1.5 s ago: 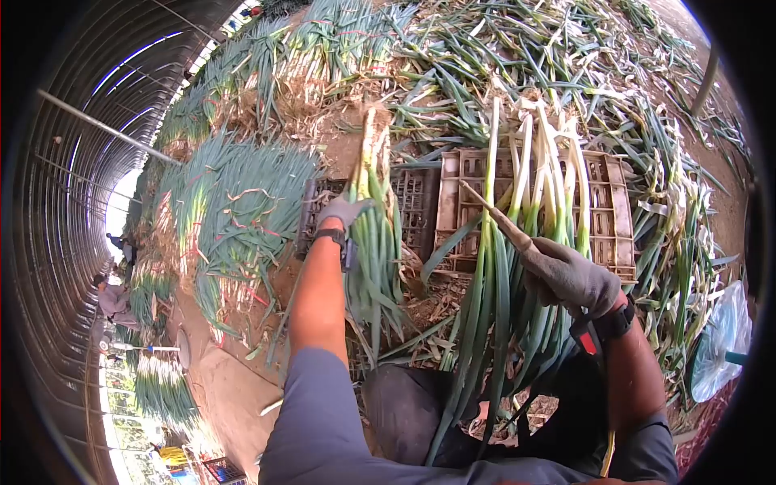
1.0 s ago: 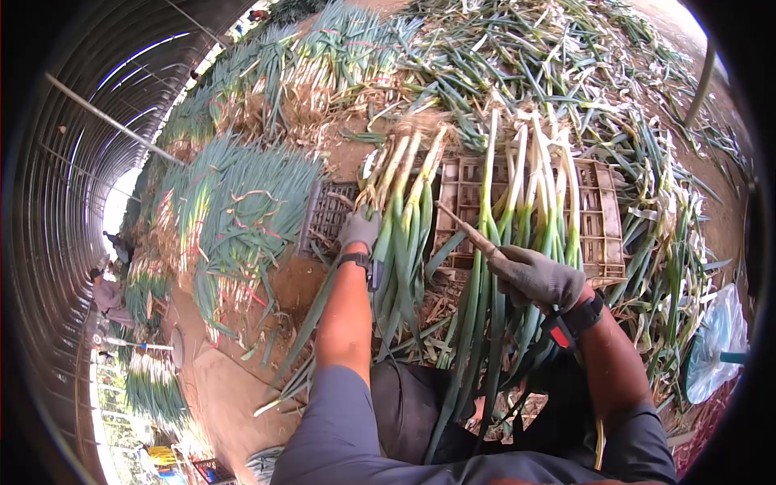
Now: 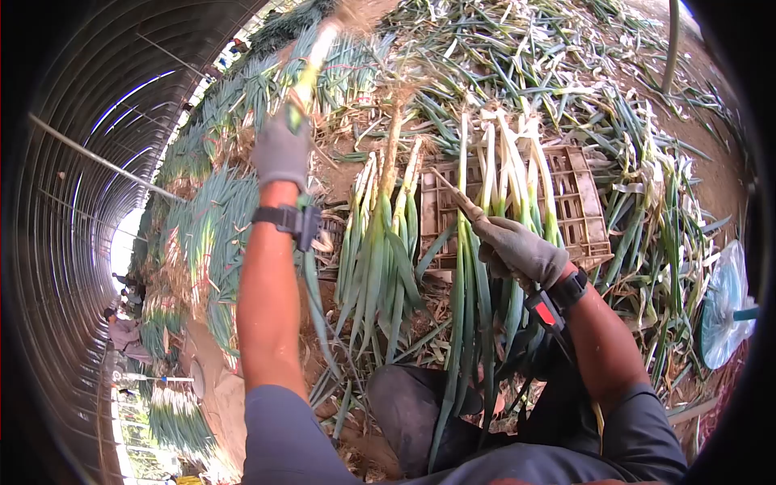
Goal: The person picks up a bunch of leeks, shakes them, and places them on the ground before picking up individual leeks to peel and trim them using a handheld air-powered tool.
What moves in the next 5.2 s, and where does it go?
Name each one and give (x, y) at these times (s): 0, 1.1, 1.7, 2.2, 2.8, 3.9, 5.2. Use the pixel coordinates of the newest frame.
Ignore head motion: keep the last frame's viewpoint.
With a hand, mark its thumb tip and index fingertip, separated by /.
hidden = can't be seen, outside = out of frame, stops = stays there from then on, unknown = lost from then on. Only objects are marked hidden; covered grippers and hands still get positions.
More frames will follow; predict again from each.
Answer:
air-powered peeling nozzle: (468, 207) (484, 227) (468, 216) (487, 206) (557, 179) (449, 231) (468, 231)
thick long-leaved leek: (295, 121) (438, 239) (449, 265) (440, 244) (513, 208) (507, 218) (507, 218)
long green leek: (384, 200) hidden hidden hidden hidden (375, 203) (438, 266)
left hand: (305, 119)/(292, 111) (451, 221)/(439, 203) (459, 268)/(445, 245) (447, 247)/(426, 224) (510, 208)/(501, 196) (387, 209)/(367, 184) (435, 283)/(434, 252)
right hand: (478, 221)/(482, 245) (488, 237)/(502, 258) (466, 212)/(478, 232) (488, 213)/(492, 223) (563, 188)/(548, 214) (458, 244)/(467, 261) (469, 232)/(473, 232)

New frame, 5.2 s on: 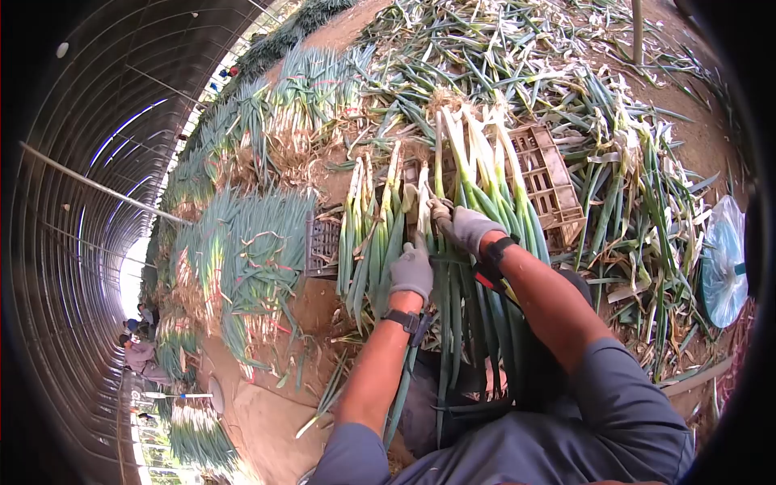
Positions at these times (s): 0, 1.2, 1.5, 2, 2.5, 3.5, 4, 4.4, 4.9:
air-powered peeling nozzle: (439, 210) (450, 191) (487, 155) (441, 189) (418, 225) (431, 198) (426, 218) (422, 226) (428, 221)
long green leek: (420, 246) (401, 211) (371, 109) (460, 195) stops
broad-leaved leek: hidden hidden hidden (382, 210) (378, 214) (395, 207) (410, 247) (417, 271) (410, 273)
left hand: (418, 260)/(415, 233) (413, 215)/(403, 196) (389, 107)/(377, 91) (425, 224)/(426, 217) (382, 222)/(370, 223) (410, 202)/(398, 194) (424, 253)/(420, 244) (419, 284)/(421, 274) (405, 275)/(414, 278)
right hand: (437, 209)/(445, 211) (446, 195)/(461, 215) (487, 163)/(489, 188) (444, 196)/(450, 219) (421, 231)/(443, 248) (429, 201)/(447, 233) (422, 220)/(447, 239) (419, 230)/(439, 245) (423, 223)/(443, 241)

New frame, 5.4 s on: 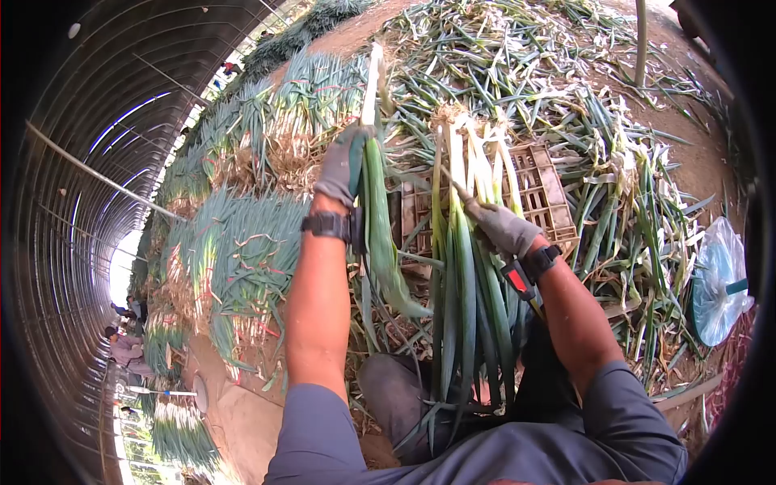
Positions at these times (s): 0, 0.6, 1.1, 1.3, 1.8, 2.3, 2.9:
air-powered peeling nozzle: (467, 198) (425, 223) (418, 226) (413, 225) (426, 225) (429, 235) (420, 239)
broad-leaved leek: (367, 139) (435, 227) stops
slender leek: hidden (374, 216) (381, 217) (387, 207) (403, 224) (413, 246) (413, 266)
left hand: (371, 130)/(375, 144) (387, 243)/(382, 238) (387, 230)/(370, 222) (392, 219)/(379, 208) (415, 229)/(400, 228) (421, 254)/(414, 244) (418, 278)/(412, 262)
right hand: (466, 201)/(476, 229) (431, 232)/(448, 253) (422, 233)/(441, 251) (419, 233)/(434, 252) (424, 226)/(445, 254) (422, 234)/(447, 258) (416, 240)/(436, 250)

